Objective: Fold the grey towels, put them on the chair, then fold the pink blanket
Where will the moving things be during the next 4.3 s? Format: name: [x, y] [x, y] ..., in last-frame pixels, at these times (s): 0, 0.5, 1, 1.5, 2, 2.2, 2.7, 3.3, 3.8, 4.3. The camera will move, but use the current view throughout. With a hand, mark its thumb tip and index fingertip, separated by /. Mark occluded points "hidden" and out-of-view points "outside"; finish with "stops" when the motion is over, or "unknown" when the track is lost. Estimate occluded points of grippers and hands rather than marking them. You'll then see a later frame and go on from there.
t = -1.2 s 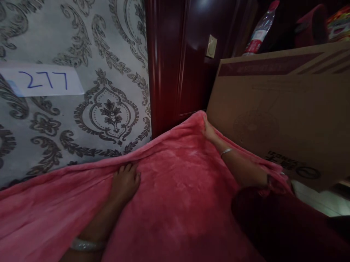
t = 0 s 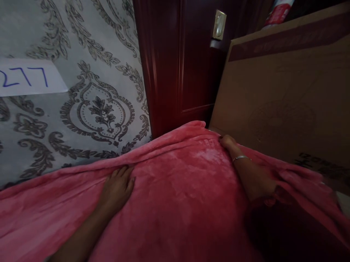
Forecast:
pink fleece blanket: [139, 213] [139, 215] [139, 215] [139, 216] [140, 213] [140, 212] [138, 215] [140, 209] [141, 204] [139, 211]

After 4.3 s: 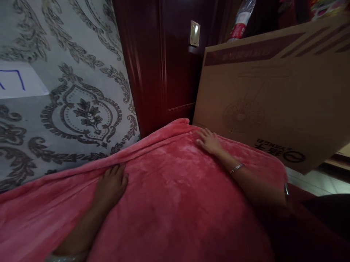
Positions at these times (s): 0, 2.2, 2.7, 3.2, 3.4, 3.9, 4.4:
pink fleece blanket: [134, 207] outside outside outside outside outside [137, 244]
right hand: [199, 140]/[198, 134] outside unknown

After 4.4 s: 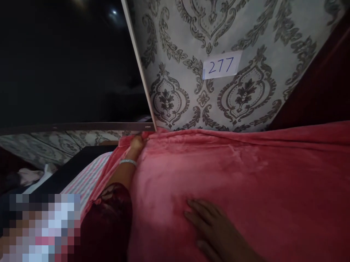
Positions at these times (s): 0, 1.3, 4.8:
pink fleece blanket: [243, 200] [244, 200] [263, 236]
left hand: [146, 137]/[142, 136] [142, 161]/[141, 153] outside

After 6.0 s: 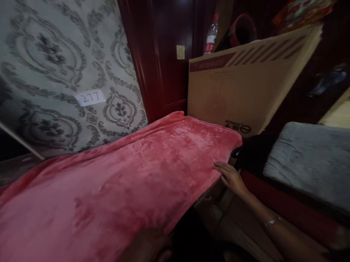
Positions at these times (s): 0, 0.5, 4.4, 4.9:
pink fleece blanket: [126, 182] [135, 171] [142, 190] [139, 191]
left hand: [166, 249]/[170, 244] [168, 171]/[166, 160] outside outside
right hand: [222, 174]/[211, 167] [207, 155]/[208, 145] unknown

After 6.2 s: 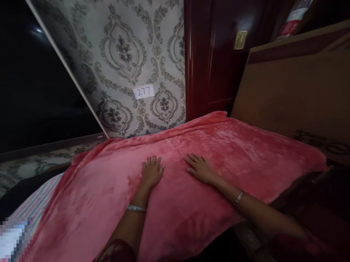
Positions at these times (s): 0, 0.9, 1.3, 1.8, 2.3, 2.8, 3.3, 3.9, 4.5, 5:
pink fleece blanket: [172, 171] [170, 169] [169, 173] [168, 177] [168, 173] [171, 178] [177, 179] [171, 181] [164, 183] [171, 171]
left hand: [162, 167]/[160, 159] [162, 164]/[160, 157] [160, 162]/[160, 158] [155, 160]/[157, 156] [153, 159]/[154, 156] [123, 158]/[133, 154] [116, 164]/[119, 162] [102, 176]/[104, 174] [105, 175]/[105, 172] [152, 150]/[151, 145]
right hand: [187, 167]/[185, 157] [209, 143]/[212, 138] [178, 173]/[176, 160] [194, 159]/[193, 151] [192, 147]/[193, 142] [153, 258]/[129, 241] [191, 152]/[191, 147] outside [161, 259]/[146, 229] [200, 160]/[197, 149]

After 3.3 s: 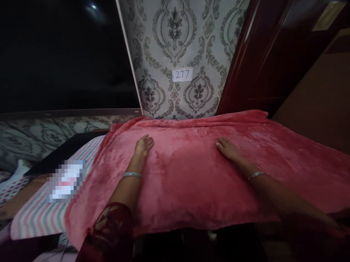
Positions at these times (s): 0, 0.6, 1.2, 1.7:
pink fleece blanket: [197, 164] [196, 162] [187, 163] [194, 155]
left hand: [146, 137]/[148, 136] [134, 143]/[136, 142] [137, 143]/[138, 141] [180, 131]/[179, 127]
right hand: [216, 143]/[216, 139] [151, 258]/[127, 237] [180, 217]/[169, 192] [228, 152]/[226, 141]

